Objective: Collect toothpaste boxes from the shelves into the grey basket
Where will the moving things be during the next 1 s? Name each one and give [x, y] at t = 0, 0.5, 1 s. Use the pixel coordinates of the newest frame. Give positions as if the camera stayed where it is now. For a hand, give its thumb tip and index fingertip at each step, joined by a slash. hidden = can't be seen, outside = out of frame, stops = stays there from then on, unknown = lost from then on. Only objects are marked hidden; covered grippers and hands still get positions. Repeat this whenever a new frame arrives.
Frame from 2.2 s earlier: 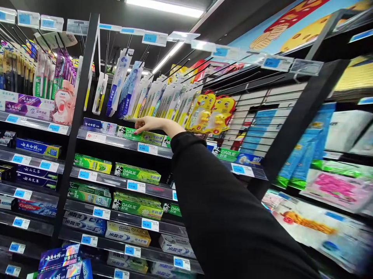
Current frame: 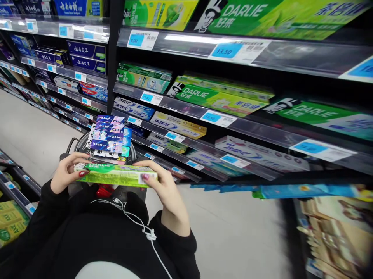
green Darlie toothpaste box: [115, 174] [112, 170] [111, 152]
left hand: [88, 172]/[89, 158] [88, 162]/[89, 162] [101, 166]/[96, 156]
right hand: [139, 174]/[133, 169] [135, 164]/[128, 167] [128, 143]/[117, 136]

